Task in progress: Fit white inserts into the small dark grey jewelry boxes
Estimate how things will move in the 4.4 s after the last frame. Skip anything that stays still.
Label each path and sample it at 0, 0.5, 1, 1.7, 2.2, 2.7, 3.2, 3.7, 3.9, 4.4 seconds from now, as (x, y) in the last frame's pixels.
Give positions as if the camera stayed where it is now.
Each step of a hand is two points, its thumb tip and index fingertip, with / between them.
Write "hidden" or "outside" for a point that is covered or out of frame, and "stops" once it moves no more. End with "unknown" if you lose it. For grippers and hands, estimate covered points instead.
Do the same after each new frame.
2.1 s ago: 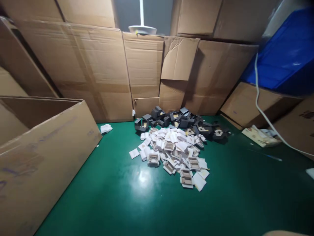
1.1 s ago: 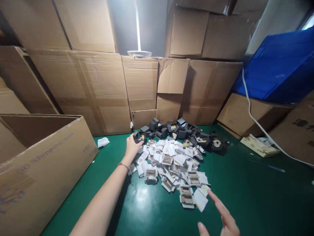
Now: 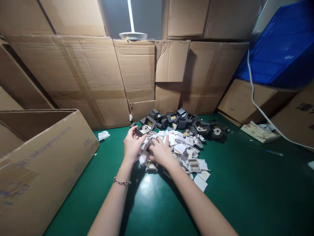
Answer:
small dark grey jewelry box: (139, 133) (135, 133) (139, 135) (152, 136) (156, 138) (157, 131) (149, 134) (148, 137) (143, 134) (141, 136)
thin white liner piece: hidden hidden (164, 130) (158, 133) (160, 129) (157, 133) (154, 137) (149, 139) hidden hidden
left hand: (147, 135)/(138, 127) (143, 135)/(136, 126) (147, 138)/(140, 127) (157, 141)/(151, 129) (161, 143)/(156, 133) (156, 136)/(150, 134) (161, 141)/(145, 129) (148, 135)/(148, 133) (145, 132)/(143, 131) (147, 134)/(141, 134)
right hand: (149, 156)/(151, 149) (155, 144)/(156, 145) (167, 129)/(166, 131) (159, 134)/(157, 135) (160, 136)/(159, 141) (160, 134)/(159, 137) (159, 135)/(156, 142) (151, 142)/(152, 149) (145, 152)/(148, 149) (145, 148)/(146, 143)

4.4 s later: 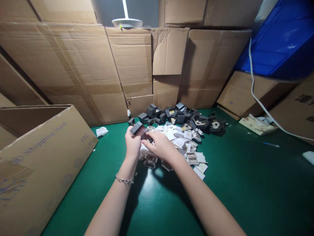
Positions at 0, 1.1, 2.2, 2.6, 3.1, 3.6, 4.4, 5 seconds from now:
small dark grey jewelry box: (138, 130) (146, 131) (150, 132) (153, 132) (157, 135) (157, 136) (148, 128) (148, 129)
thin white liner piece: hidden (146, 133) (150, 133) (153, 135) hidden hidden (148, 130) (148, 131)
flat white lid insert: hidden hidden (162, 121) (164, 124) (158, 129) (157, 128) (146, 122) (146, 123)
left hand: (144, 128)/(138, 129) (143, 130)/(150, 132) (149, 131)/(153, 130) (154, 132)/(156, 131) (159, 134)/(160, 132) (160, 135)/(161, 132) (145, 127)/(152, 129) (142, 125)/(153, 127)
right hand: (142, 142)/(144, 138) (163, 124)/(161, 123) (165, 124)/(163, 126) (163, 129)/(165, 126) (161, 129)/(157, 127) (160, 126)/(160, 123) (162, 134)/(164, 132) (163, 130)/(165, 134)

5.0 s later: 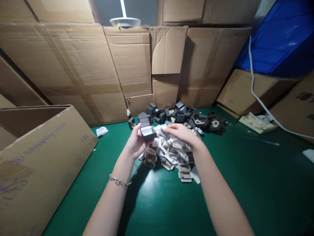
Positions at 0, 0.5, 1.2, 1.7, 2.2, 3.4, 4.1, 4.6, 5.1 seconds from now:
thick white base insert: (164, 130) (162, 127) (162, 125) (160, 125) (158, 126) (152, 130) (153, 131) stops
left hand: (141, 124)/(152, 126) (140, 123)/(153, 124) (141, 124)/(154, 124) (145, 122)/(152, 119) (147, 128)/(146, 122) (142, 124)/(139, 121) (143, 125)/(139, 123) (143, 126)/(140, 124) (145, 127)/(141, 124)
right hand: (163, 129)/(165, 133) (165, 123)/(161, 127) (159, 131)/(162, 116) (157, 133)/(159, 119) (155, 129)/(156, 121) (151, 136)/(150, 125) (149, 138)/(151, 125) (148, 138)/(149, 127) (152, 137)/(150, 126)

